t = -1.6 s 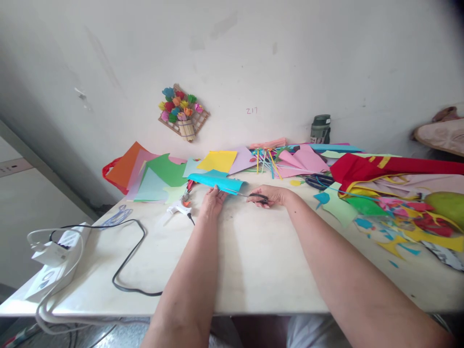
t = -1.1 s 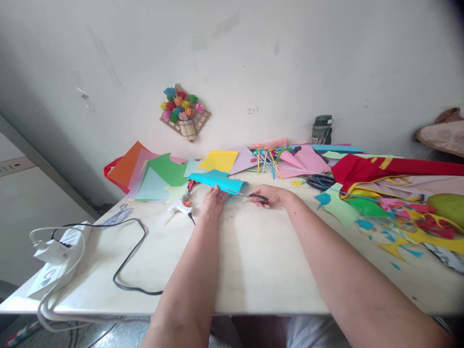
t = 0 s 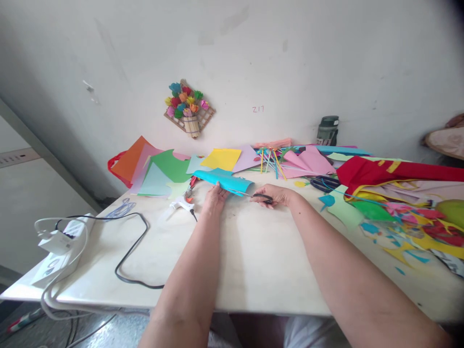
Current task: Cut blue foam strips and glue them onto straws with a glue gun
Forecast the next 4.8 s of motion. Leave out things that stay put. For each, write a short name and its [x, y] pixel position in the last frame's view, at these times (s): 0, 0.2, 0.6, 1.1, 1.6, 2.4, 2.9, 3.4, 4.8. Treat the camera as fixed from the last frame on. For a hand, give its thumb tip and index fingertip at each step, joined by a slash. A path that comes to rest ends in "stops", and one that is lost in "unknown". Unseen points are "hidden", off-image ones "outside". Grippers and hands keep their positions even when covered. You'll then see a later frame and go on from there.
right hand: [250, 201]/[256, 203] [249, 201]/[255, 202] [250, 199]/[257, 202] [252, 199]/[258, 201] [252, 200]/[257, 201] [251, 199]/[257, 200] [250, 200]/[254, 200] [252, 199]/[257, 200] [250, 199]/[251, 190]

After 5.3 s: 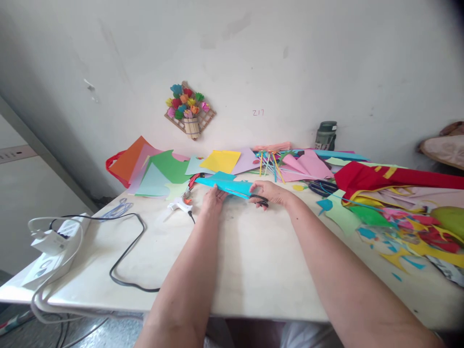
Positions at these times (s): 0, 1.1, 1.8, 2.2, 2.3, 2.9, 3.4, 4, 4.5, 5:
blue foam sheet: [226, 184] [230, 185] [230, 184] [231, 184] [231, 184] [232, 184] [231, 184] [232, 184] [235, 184] [236, 184]
right hand: [249, 201]/[250, 193] [245, 202]/[251, 206] [246, 203]/[251, 205] [249, 203]/[252, 205] [250, 203]/[251, 205] [248, 203]/[249, 204] [247, 203]/[250, 205] [249, 202]/[255, 204] [248, 201]/[250, 205] [247, 202]/[250, 204]

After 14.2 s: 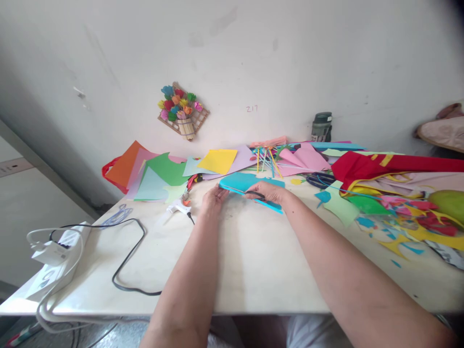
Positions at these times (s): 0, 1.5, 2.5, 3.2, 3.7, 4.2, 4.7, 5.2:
blue foam sheet: [246, 183] [248, 182] [249, 182] [253, 183] [253, 182] stops
left hand: [219, 185]/[220, 183] [225, 189]/[223, 190] [226, 188]/[224, 190] stops

